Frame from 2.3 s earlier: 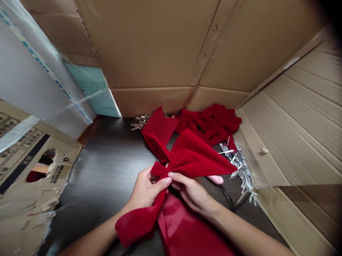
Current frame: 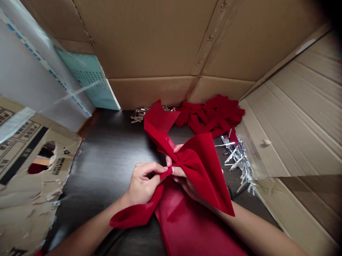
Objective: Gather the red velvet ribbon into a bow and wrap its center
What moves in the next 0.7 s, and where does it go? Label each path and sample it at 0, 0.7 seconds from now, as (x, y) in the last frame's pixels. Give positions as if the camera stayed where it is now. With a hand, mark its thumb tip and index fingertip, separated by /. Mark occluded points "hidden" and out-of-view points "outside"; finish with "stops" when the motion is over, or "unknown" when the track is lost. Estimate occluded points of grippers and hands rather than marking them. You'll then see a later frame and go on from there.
left hand: (167, 172)/(168, 177) (168, 186)/(172, 186)
right hand: (170, 169)/(174, 156) (173, 166)/(175, 169)

